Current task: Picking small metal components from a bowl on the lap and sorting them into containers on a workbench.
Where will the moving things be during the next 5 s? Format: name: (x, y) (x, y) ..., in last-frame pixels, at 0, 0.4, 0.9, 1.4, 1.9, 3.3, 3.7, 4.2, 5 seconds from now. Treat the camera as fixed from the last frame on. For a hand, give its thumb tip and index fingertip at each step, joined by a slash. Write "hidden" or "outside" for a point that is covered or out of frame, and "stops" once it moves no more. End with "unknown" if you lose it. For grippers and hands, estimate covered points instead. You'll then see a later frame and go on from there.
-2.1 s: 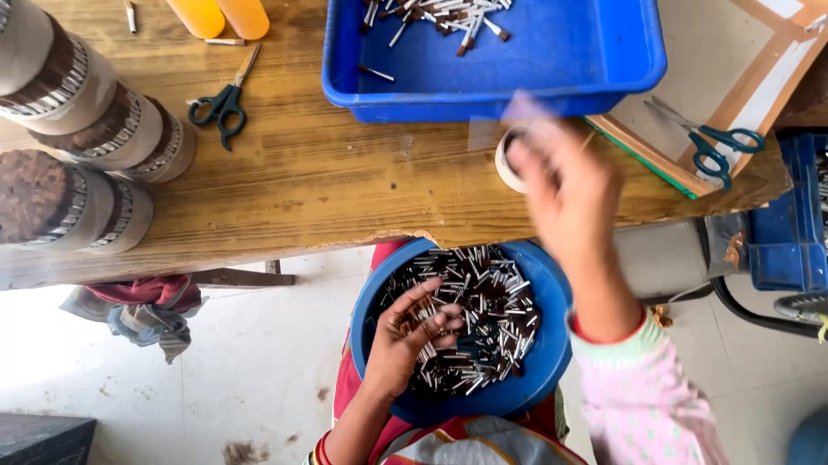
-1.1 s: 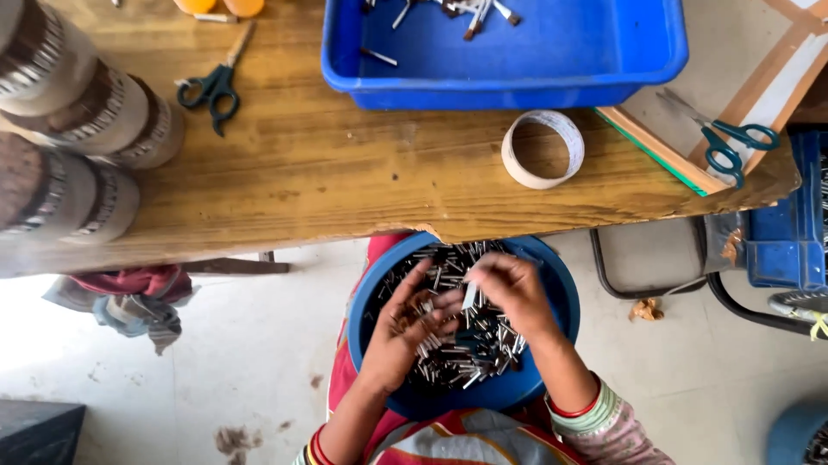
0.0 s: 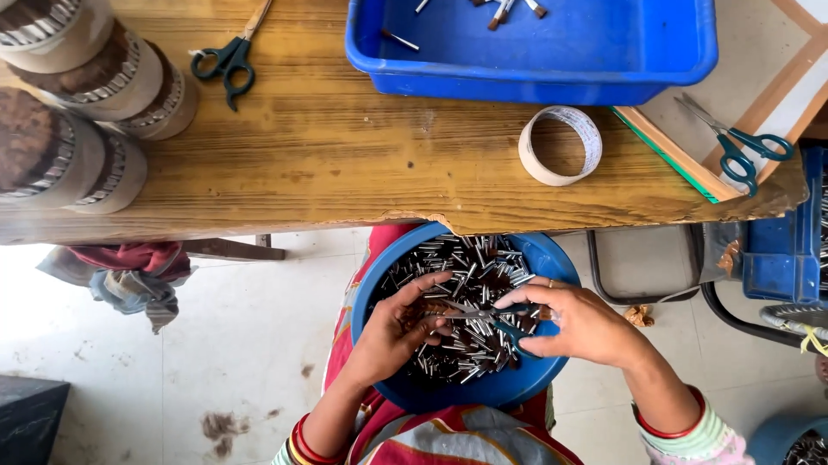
small teal-handled scissors: (494, 319) (492, 320) (468, 305) stops
handful of metal-stemmed brush tips: (424, 318) (433, 321) (444, 315) (437, 309) (418, 319) (433, 314) (435, 319) (423, 318) (418, 314)
left hand: (438, 320)/(446, 275) (448, 332)/(458, 278) (454, 325)/(453, 269) (454, 318)/(449, 266) (423, 287)/(421, 261) (452, 317)/(444, 268) (452, 325)/(447, 274) (447, 325)/(445, 278) (438, 316)/(425, 257)
right hand: (526, 348)/(497, 302) (520, 348)/(490, 307) (492, 322)/(481, 302) (478, 279)/(469, 283) (436, 336)/(436, 313) (464, 301)/(460, 302) (471, 286)/(466, 292) (448, 314)/(444, 308) (449, 288)/(445, 278)

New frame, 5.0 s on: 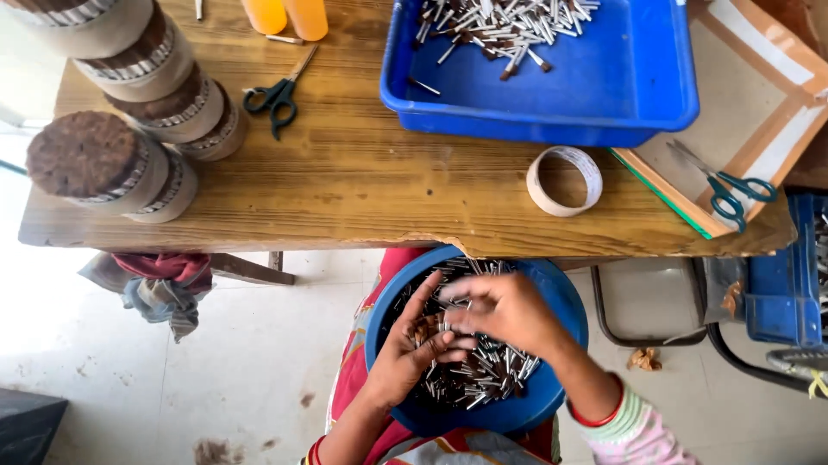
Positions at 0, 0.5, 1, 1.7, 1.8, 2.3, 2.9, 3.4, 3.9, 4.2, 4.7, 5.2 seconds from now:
small teal-handled scissors: (480, 325) (480, 325) (480, 325) (480, 325) (480, 325) (480, 325) (480, 325) (480, 325) (477, 332) (505, 331) (498, 337) hidden
handful of metal-stemmed brush tips: (430, 329) (428, 331) (412, 326) (440, 330) (439, 331) (425, 327) (430, 326) (425, 330) (426, 329) (424, 332) (441, 339) (456, 331)
aligned bunch of metal-stemmed brush tips: hidden hidden hidden (480, 314) (483, 312) (501, 304) hidden hidden hidden hidden hidden (485, 325)
left hand: (450, 331)/(435, 274) (451, 332)/(436, 271) (419, 320)/(421, 298) (455, 336)/(438, 281) (455, 337)/(439, 281) (431, 320)/(422, 293) (439, 331)/(436, 300) (430, 324)/(435, 298) (431, 326)/(438, 300) (439, 327)/(441, 288) (459, 346)/(460, 291) (467, 340)/(458, 285)
right hand: (459, 303)/(456, 294) (462, 290)/(458, 297) (470, 251)/(467, 247) (472, 305)/(465, 308) (479, 298)/(470, 302) (498, 286)/(491, 292) (478, 314)/(474, 302) (524, 245)/(533, 239) (489, 351)/(476, 317) (530, 364)/(509, 319) (525, 365)/(493, 322) (489, 306)/(485, 310)

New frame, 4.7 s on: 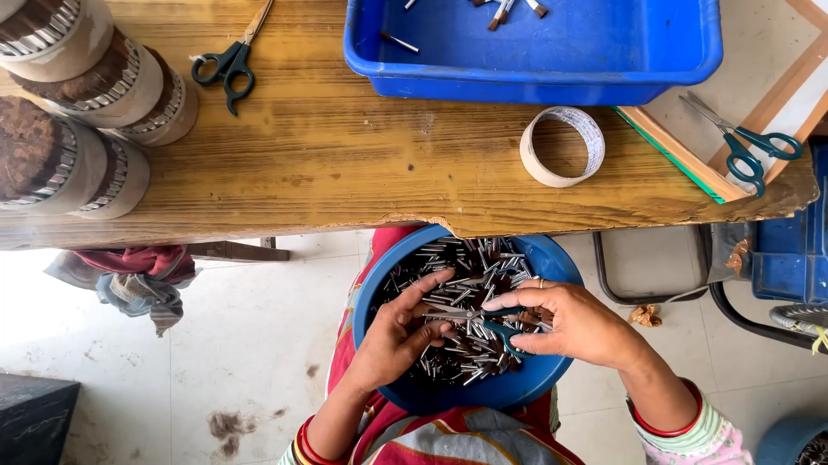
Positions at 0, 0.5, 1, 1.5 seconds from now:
handful of metal-stemmed brush tips: (427, 319) (443, 311) (443, 312) (441, 305)
right hand: (514, 347)/(483, 302) (479, 284)/(475, 288) (453, 307)/(452, 304) (464, 285)/(456, 282)

